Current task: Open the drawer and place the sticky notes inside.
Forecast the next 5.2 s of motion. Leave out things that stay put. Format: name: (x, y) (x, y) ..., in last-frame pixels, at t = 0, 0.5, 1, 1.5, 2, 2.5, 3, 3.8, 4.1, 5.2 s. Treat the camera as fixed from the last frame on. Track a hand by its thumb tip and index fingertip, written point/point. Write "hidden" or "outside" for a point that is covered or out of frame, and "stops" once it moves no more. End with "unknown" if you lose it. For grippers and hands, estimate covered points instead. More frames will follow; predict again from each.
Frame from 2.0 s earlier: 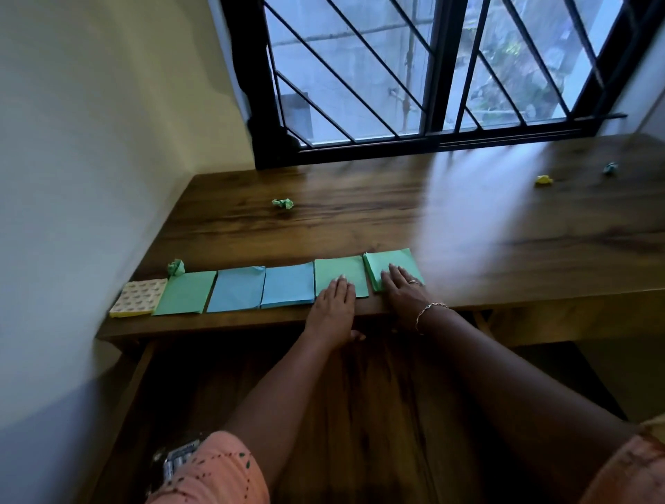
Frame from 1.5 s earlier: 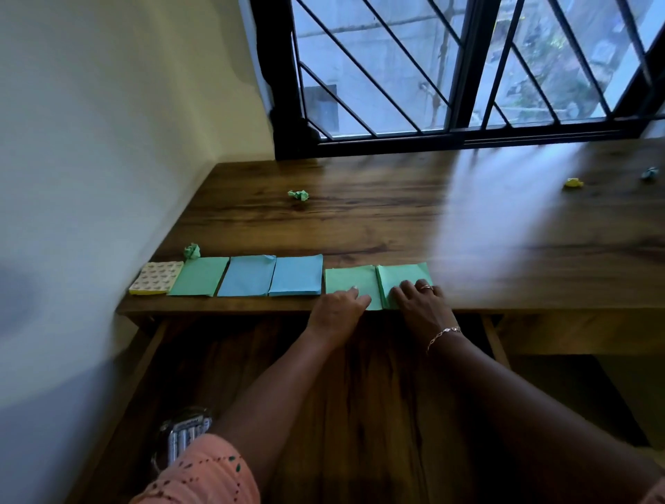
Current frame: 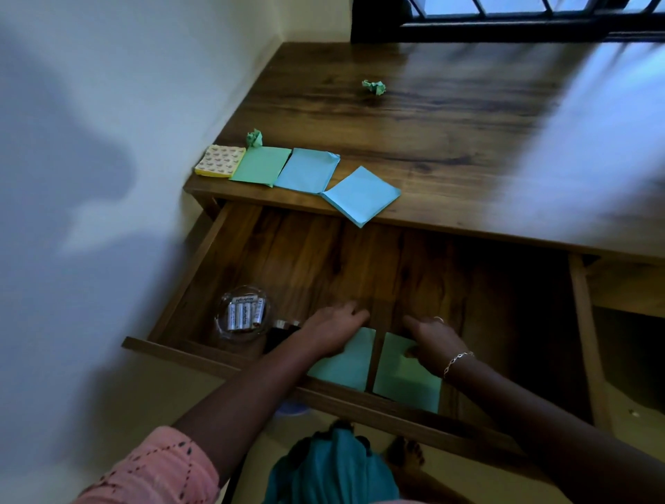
blue sticky note pad: (308, 170) (308, 170) (308, 170) (309, 170) (325, 202) (350, 349) (353, 361) (369, 351) stops
blue sticky note pad: (361, 195) (361, 195) (361, 195) (361, 189) (367, 222) (411, 366) (413, 373) (419, 354) stops
green sticky note pad: (261, 165) (261, 165) (261, 165) (261, 165) (261, 165) (261, 165) (261, 165) (261, 165) (259, 163) (312, 194)
patterned yellow note pad: (220, 160) (220, 160) (220, 160) (220, 160) (220, 160) (220, 160) (220, 160) (220, 160) (227, 158) (230, 173)
left hand: (340, 336)/(365, 310) (345, 339)/(368, 307) (339, 289)/(338, 258) (307, 205)/(311, 166) (312, 210)/(327, 204) (356, 315)/(375, 313) (360, 335)/(378, 313) (266, 224)/(260, 180) (233, 198)/(222, 147) (226, 172)/(224, 171)
right hand: (406, 345)/(399, 323) (397, 347)/(397, 319) (385, 285)/(385, 277) (349, 216)/(359, 191) (375, 237)/(361, 220) (422, 338)/(409, 329) (422, 344)/(422, 332) (310, 222)/(309, 203) (259, 199)/(255, 159) (313, 218)/(305, 200)

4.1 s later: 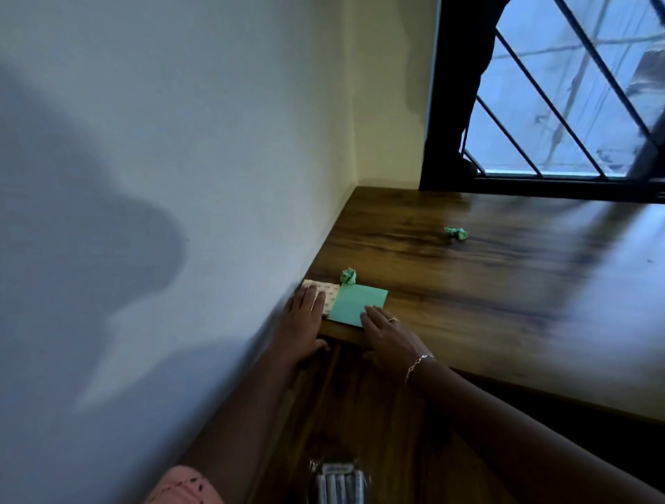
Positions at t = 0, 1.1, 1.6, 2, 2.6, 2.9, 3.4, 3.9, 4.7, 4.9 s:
green sticky note pad: (357, 304) (422, 346) (433, 351) (434, 352) outside outside outside outside stops
patterned yellow note pad: (322, 295) (324, 311) (323, 307) (324, 306) (505, 500) outside outside outside stops
wooden desk drawer: (447, 462) (447, 462) (447, 462) (447, 462) (447, 462) (447, 462) (447, 462) (447, 462) (509, 495) (509, 495)
left hand: (327, 338)/(321, 286) (326, 313)/(319, 309) (326, 318)/(327, 304) (336, 323)/(333, 305) outside outside outside outside/(499, 493) outside outside
right hand: (361, 346)/(358, 302) (426, 375)/(412, 351) (437, 366)/(421, 339) (439, 367)/(423, 342) outside outside outside outside outside outside

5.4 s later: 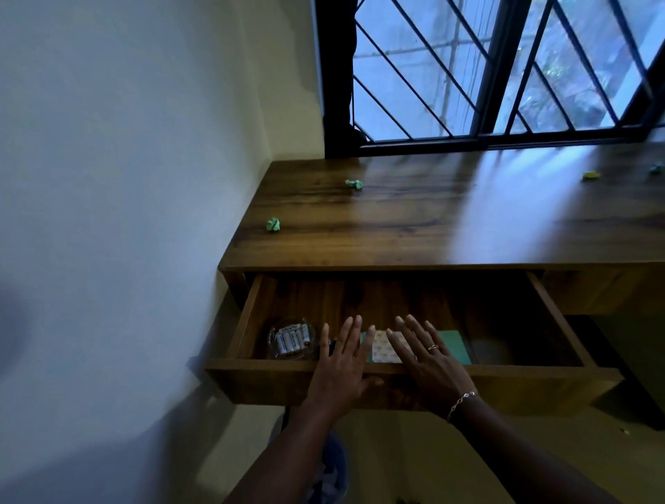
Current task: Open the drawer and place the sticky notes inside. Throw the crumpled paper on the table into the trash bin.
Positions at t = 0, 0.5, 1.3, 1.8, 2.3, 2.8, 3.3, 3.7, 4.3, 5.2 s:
wooden desk drawer: (400, 335) (397, 312) (387, 301) (381, 297) (364, 295) stops
crumpled green paper ball: (273, 224) (273, 224) (273, 224) (273, 224) (273, 224) (273, 224) (288, 217) (299, 211) (302, 245) hidden
twisted green paper scrap: (354, 184) (354, 184) (354, 184) (354, 184) (354, 184) (354, 184) (354, 184) (356, 189) (327, 222) (310, 403)
left hand: (379, 371)/(363, 318) (376, 305)/(356, 262) (362, 283)/(364, 258) (368, 276)/(367, 259) (375, 257)/(361, 264) (303, 220)/(287, 207) (284, 213)/(283, 206) (297, 207)/(292, 197) (310, 245)/(301, 235) (283, 384)/(267, 369)
right hand: (389, 376)/(392, 324) (386, 293)/(390, 262) (382, 274)/(385, 256) (383, 265)/(383, 255) (379, 273)/(382, 264) (365, 225)/(361, 201) (353, 191)/(343, 176) (354, 190)/(354, 189) (326, 229)/(318, 225) (302, 350)/(291, 351)

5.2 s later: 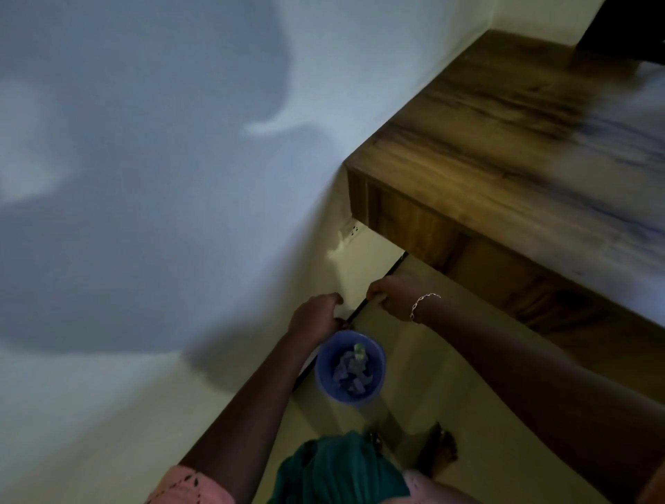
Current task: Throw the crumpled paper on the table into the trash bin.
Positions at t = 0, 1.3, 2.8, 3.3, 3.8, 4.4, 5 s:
left hand: (344, 317)/(340, 292) outside outside outside unknown
right hand: (379, 300)/(369, 292) outside outside outside unknown

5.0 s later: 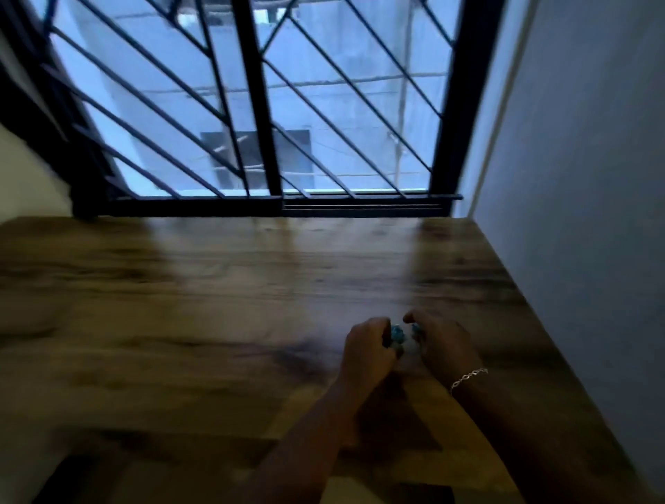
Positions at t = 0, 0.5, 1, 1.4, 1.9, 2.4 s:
crumpled yellow paper: hidden (54, 384) outside hidden hidden hidden
crumpled blue paper: (417, 331) (75, 373) outside outside outside hidden
crumpled teal paper: (396, 336) (94, 371) outside outside outside hidden
left hand: (388, 342)/(381, 334) (120, 379)/(106, 373) outside outside outside outside
right hand: (407, 329)/(394, 310) (141, 367)/(132, 357) outside outside outside outside

